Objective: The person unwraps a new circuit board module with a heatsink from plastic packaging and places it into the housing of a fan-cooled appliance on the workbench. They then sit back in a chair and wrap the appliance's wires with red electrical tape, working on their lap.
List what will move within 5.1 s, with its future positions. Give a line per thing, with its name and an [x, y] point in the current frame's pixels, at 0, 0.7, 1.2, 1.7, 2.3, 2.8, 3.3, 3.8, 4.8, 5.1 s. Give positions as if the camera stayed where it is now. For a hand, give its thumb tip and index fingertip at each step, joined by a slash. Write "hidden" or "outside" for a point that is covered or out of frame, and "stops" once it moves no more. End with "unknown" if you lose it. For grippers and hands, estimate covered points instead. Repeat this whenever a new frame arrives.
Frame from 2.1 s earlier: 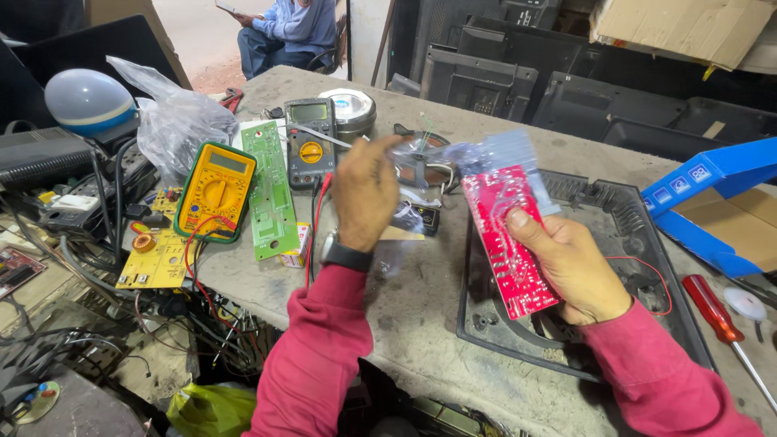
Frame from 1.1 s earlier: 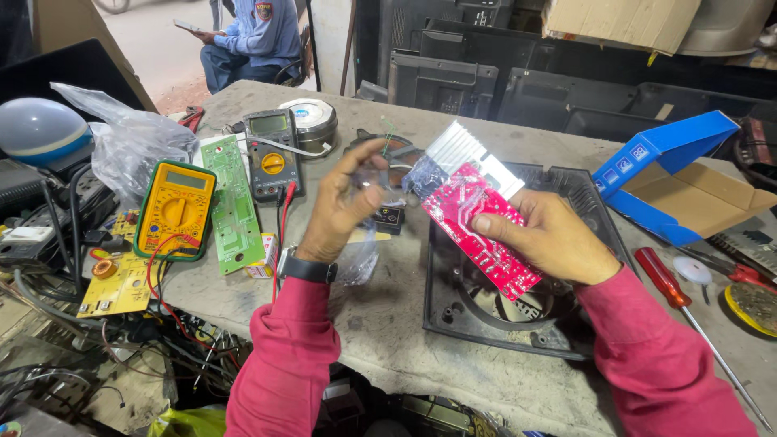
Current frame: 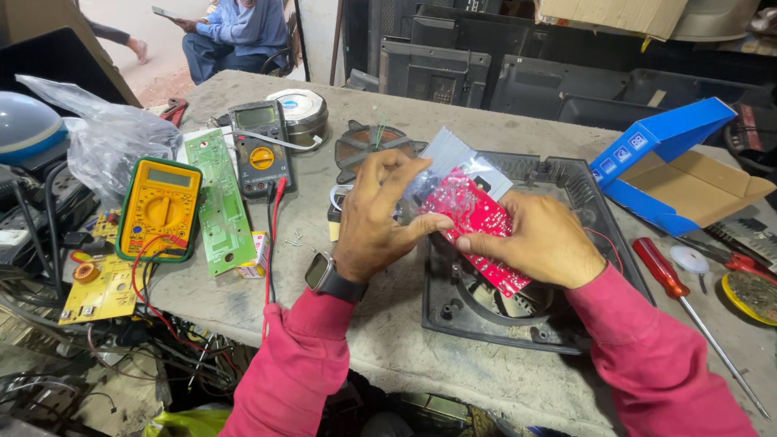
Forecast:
red circuit board with heatsink: [469, 206] [438, 254] [450, 269] [434, 262] [491, 194] [469, 201] [458, 211] [451, 212] [526, 195] [526, 205]
small clear plastic wrapper: [439, 185] [386, 185] [404, 198] [383, 228] [389, 255] [378, 247] [412, 277] [439, 292] [438, 285] [446, 303]
left hand: [449, 223]/[424, 161] [375, 163]/[361, 163] [427, 214]/[414, 172] [411, 192]/[418, 185] [427, 232]/[438, 224] [378, 169]/[404, 191] [411, 218]/[424, 195] [423, 201]/[430, 200] [442, 283]/[453, 218] [438, 315]/[453, 288]
right hand: [461, 246]/[496, 230] [435, 291]/[468, 259] [441, 301]/[472, 263] [445, 304]/[479, 280] [485, 229]/[499, 222] [505, 218]/[507, 192] [504, 212]/[507, 174] [486, 224]/[496, 176] [548, 226]/[571, 169] [539, 249]/[563, 193]

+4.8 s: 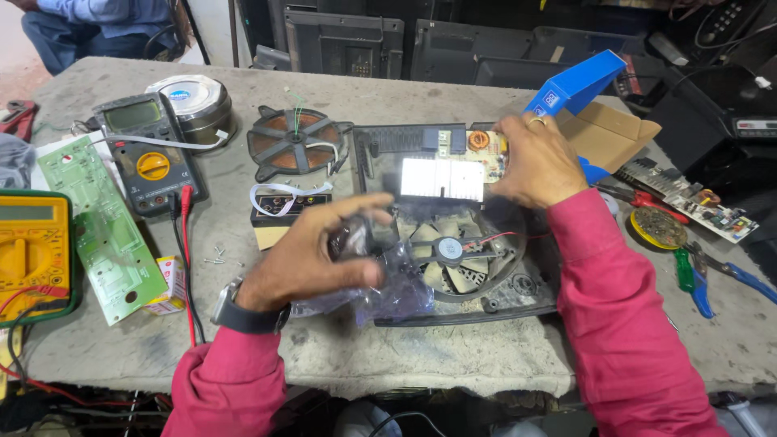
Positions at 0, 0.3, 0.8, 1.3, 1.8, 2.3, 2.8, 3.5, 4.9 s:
red circuit board with heatsink: [456, 165] [458, 175] [441, 192] stops
small clear plastic wrapper: [384, 277] [395, 291] [392, 292] [381, 266] [303, 249] [265, 294] [338, 366] hidden [501, 396]
left hand: [387, 276]/[387, 201] [388, 306]/[400, 274] [389, 293]/[388, 281] [384, 289]/[378, 267] [300, 200]/[289, 185] [188, 236]/[248, 222] [327, 372]/[336, 330] [359, 409]/[341, 372] [288, 351]/[275, 315]
right hand: [481, 192]/[494, 133] [476, 216]/[490, 158] [464, 221]/[443, 163] [458, 217]/[440, 167] [458, 222]/[458, 171] [332, 335]/[319, 286] [340, 352]/[345, 336] [375, 371]/[323, 348] [469, 370]/[477, 353]

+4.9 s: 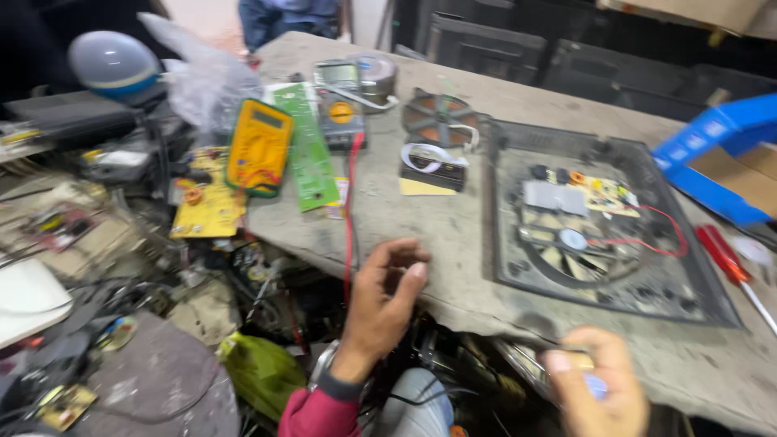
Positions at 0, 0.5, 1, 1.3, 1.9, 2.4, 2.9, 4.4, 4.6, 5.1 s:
black appliance housing with fan: [595, 221] [595, 221] [595, 221] [595, 221] [595, 221] [591, 224] [567, 256] stops
thin red fan wire with connector: [674, 246] [674, 246] [674, 246] [674, 246] [674, 246] [661, 263] [682, 290] [667, 244] [669, 247] [662, 269]
left hand: [424, 273]/[418, 244] [438, 236]/[427, 230] [419, 197]/[406, 214] [428, 224]/[412, 224] [488, 255]/[460, 233] [497, 267]/[496, 223] [468, 223]/[457, 186] [638, 208]/[629, 229] [634, 211]/[623, 231] [626, 198]/[612, 208]

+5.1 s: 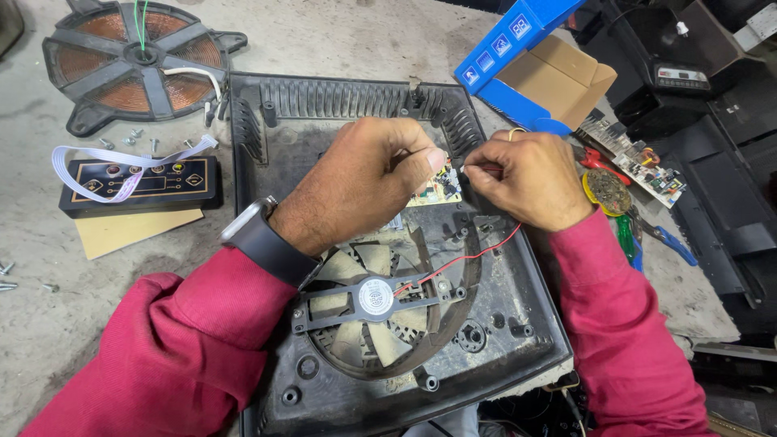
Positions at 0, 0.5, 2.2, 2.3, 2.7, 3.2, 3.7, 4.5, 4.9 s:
black power cord with wire ends: hidden hidden outside [423, 436] outside outside outside outside outside
left hand: [441, 160]/[426, 173] [426, 172]/[412, 176] unknown
right hand: [472, 169]/[474, 162] [462, 172]/[464, 164] outside outside outside outside outside outside outside

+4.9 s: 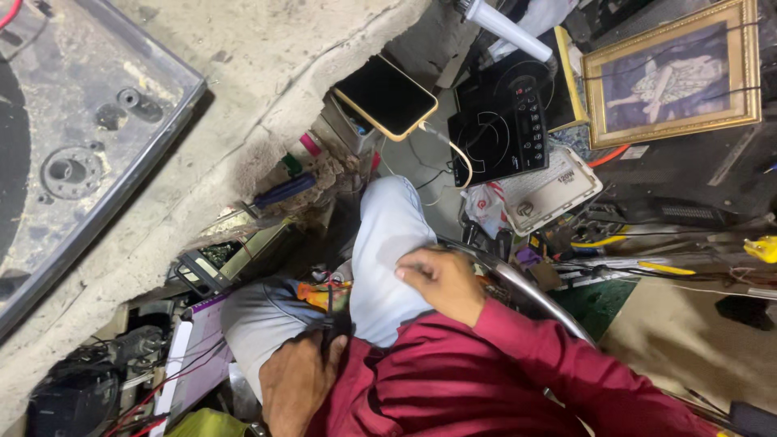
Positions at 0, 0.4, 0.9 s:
black power cord with wire ends: [325, 322] [316, 320] [309, 321]
left hand: [341, 337]/[320, 349] [343, 336]/[295, 316] [311, 343]/[302, 327]
right hand: [395, 271]/[396, 264] [389, 163]/[441, 89] [406, 198]/[446, 162]

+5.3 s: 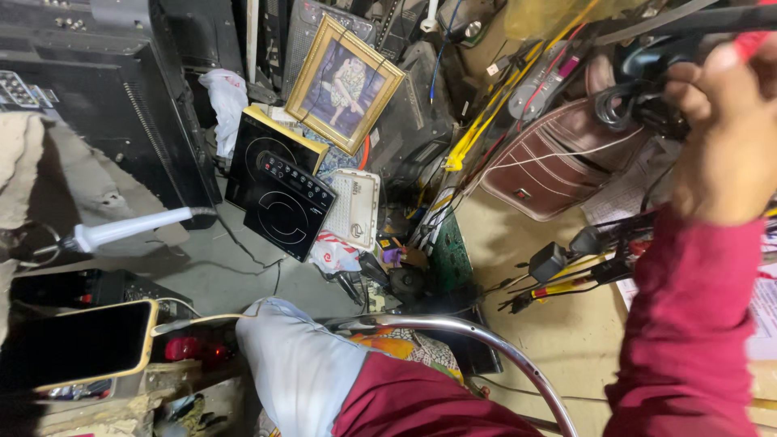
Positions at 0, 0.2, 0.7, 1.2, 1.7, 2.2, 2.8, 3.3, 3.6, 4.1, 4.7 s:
red electrical tape roll: [750, 46] [740, 178] [259, 418] outside outside outside outside outside outside outside outside
right hand: [735, 70]/[734, 59] [641, 181]/[665, 163] [292, 425]/[270, 422] outside outside outside outside outside outside outside outside

